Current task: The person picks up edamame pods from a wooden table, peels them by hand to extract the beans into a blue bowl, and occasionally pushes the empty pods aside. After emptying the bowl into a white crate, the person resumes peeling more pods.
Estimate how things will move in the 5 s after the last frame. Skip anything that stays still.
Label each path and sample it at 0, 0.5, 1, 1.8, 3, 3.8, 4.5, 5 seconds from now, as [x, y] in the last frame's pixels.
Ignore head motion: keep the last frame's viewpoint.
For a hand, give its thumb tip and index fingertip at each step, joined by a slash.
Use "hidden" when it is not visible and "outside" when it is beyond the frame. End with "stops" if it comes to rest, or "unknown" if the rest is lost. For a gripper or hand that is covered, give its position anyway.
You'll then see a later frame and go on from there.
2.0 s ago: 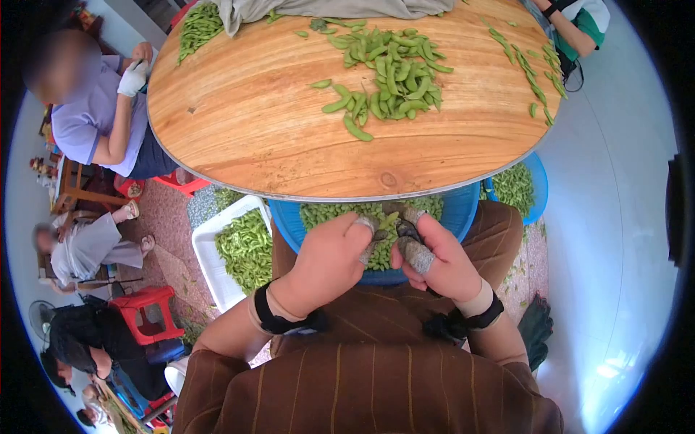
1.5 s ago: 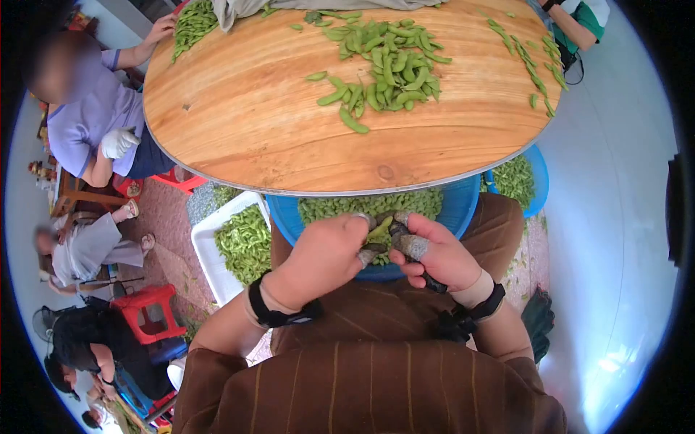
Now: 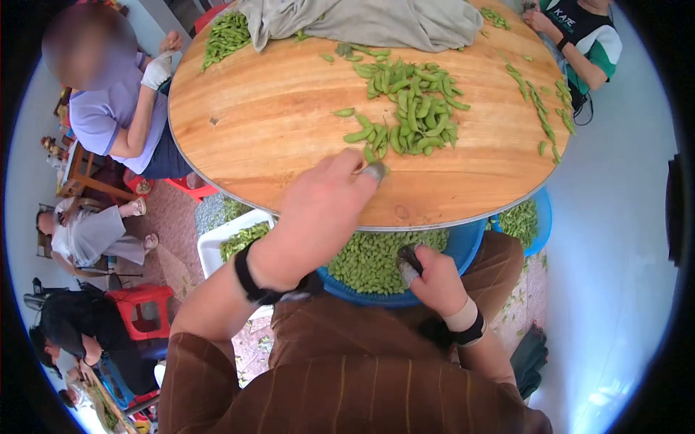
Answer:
small black peeling tool: [410, 257] [428, 258] [420, 261] [411, 262] [404, 265] [413, 259] [411, 262] [402, 265]
green edamame pod: [371, 159] [384, 216] [401, 247] [392, 252] [387, 276] hidden hidden hidden
green edamame pod: [344, 112] [344, 112] [344, 112] [344, 112] [344, 112] [347, 112] [388, 252] [383, 261]
left hand: [356, 196]/[368, 179] [368, 240]/[381, 215] [375, 263]/[384, 247] [379, 269]/[380, 257] [379, 289]/[381, 289] [332, 125]/[334, 114] [362, 270]/[379, 258] [364, 269]/[364, 259]
right hand: [408, 270]/[417, 262] [421, 273]/[423, 246] [416, 278]/[406, 269] [406, 272]/[398, 271] [395, 281]/[399, 282] [403, 269]/[412, 268] [409, 281]/[402, 271] [397, 279]/[384, 258]

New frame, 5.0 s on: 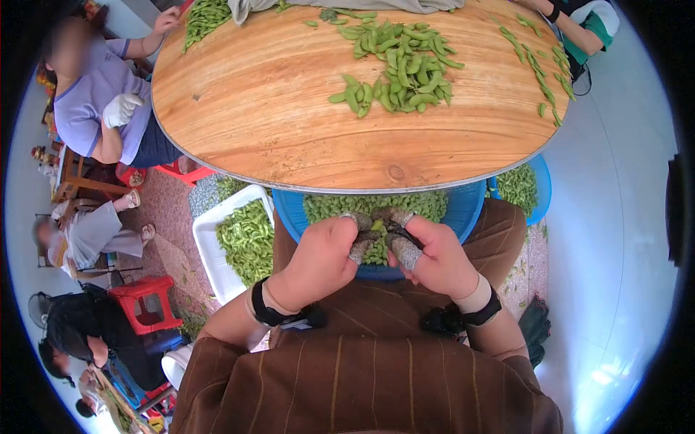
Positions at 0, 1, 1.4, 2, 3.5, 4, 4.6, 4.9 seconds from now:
small black peeling tool: [400, 231] [395, 231] [380, 233] [404, 235] [418, 219] [423, 253] stops
green edamame pod: [379, 228] [315, 243] hidden hidden hidden hidden hidden hidden
green edamame pod: hidden hidden hidden [340, 97] [391, 214] [397, 229] [399, 213] [398, 218]
left hand: [359, 237]/[359, 226] [311, 247]/[310, 247] [303, 156]/[298, 138] [331, 112]/[331, 104] [374, 232]/[360, 230] [380, 234]/[378, 228] [372, 231]/[365, 215] [376, 234]/[371, 226]
right hand: [396, 246]/[380, 224] [393, 243]/[399, 230] [381, 244]/[391, 238] [397, 242]/[402, 235] [412, 233]/[398, 217] [413, 231]/[402, 228] [420, 221]/[408, 215] [417, 226]/[404, 219]

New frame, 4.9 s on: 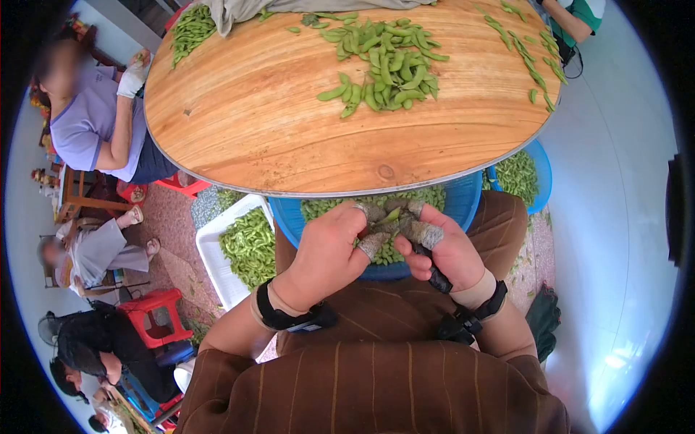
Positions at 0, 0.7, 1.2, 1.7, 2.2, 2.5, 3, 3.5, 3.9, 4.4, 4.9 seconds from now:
small black peeling tool: [420, 250] [405, 228] [400, 229] [410, 222] [403, 228] [400, 234] [381, 231] [387, 230] [396, 231] [407, 225] [417, 225]
green edamame pod: [390, 217] [389, 222] [383, 226] [381, 225] [378, 224] [381, 232] [359, 232] [289, 252] hidden hidden hidden
green edamame pod: [331, 94] [331, 94] [331, 94] [331, 94] [331, 94] [331, 94] [331, 94] [331, 94] [331, 94] [357, 144] [379, 240]
left hand: [369, 235]/[364, 227] [375, 234]/[369, 228] [370, 228]/[375, 228] [369, 240]/[372, 233] [363, 237]/[369, 228] [364, 243]/[374, 236] [349, 245]/[355, 238] [283, 265]/[282, 254] [301, 141]/[299, 127] [346, 147]/[353, 130] [363, 239]/[365, 257]
right hand: [410, 223]/[396, 217] [402, 236]/[391, 234] [395, 239]/[387, 237] [399, 231]/[393, 227] [396, 235]/[406, 225] [393, 248]/[405, 237] [372, 248]/[386, 236] [388, 237]/[392, 227] [393, 241]/[404, 235] [395, 242]/[400, 235] [397, 243]/[396, 222]

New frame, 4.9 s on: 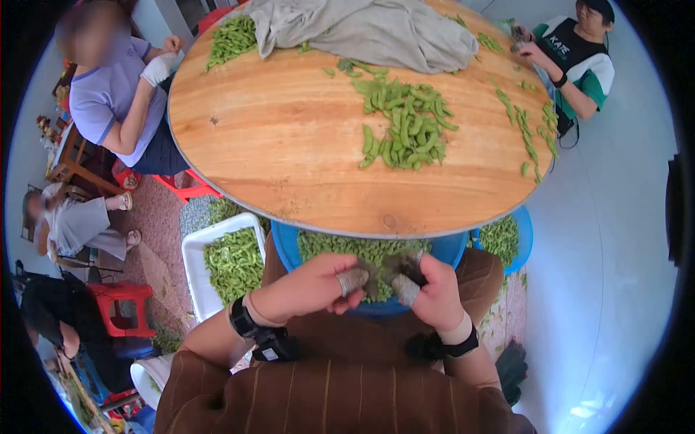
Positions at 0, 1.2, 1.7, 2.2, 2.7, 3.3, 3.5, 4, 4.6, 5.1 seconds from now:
small black peeling tool: [410, 269] [394, 270] [399, 268] [395, 271] [395, 273] [394, 264] [395, 259] [401, 271] [408, 257] [401, 264]
green edamame pod: [375, 278] [380, 253] [379, 266] [370, 278] [374, 279] [360, 279] hidden hidden hidden hidden
green edamame pod: [367, 162] [367, 162] [367, 162] [367, 162] [367, 162] [367, 162] [367, 162] [370, 163] [390, 254] [382, 256]
left hand: [364, 275]/[362, 290] [350, 278]/[355, 271] [358, 286]/[360, 288] [360, 291]/[361, 296] [357, 291]/[365, 294] [343, 289]/[347, 293] [258, 273]/[252, 268] [356, 172]/[357, 162] [371, 275]/[376, 269] [362, 275]/[371, 259]
right hand: [391, 282]/[392, 264] [387, 276]/[377, 268] [385, 275]/[388, 255] [385, 287]/[388, 276] [380, 289]/[388, 273] [382, 274]/[383, 277] [387, 266]/[391, 269] [394, 283]/[399, 279] [396, 266]/[391, 264] [396, 281]/[385, 265]

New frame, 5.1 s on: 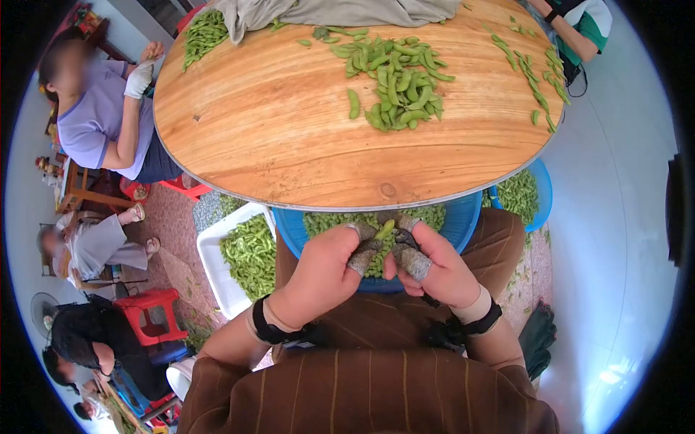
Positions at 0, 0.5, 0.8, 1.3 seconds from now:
small black peeling tool: [405, 238] [409, 241] [407, 240] [443, 304]
green edamame pod: [384, 230] [387, 226] [387, 228] [396, 253]
left hand: [364, 254]/[371, 235] [361, 254]/[373, 238] [363, 253]/[371, 238] [372, 262]/[381, 260]
right hand: [400, 257]/[387, 241] [404, 253]/[392, 242] [401, 253]/[392, 247] [411, 249]/[393, 250]

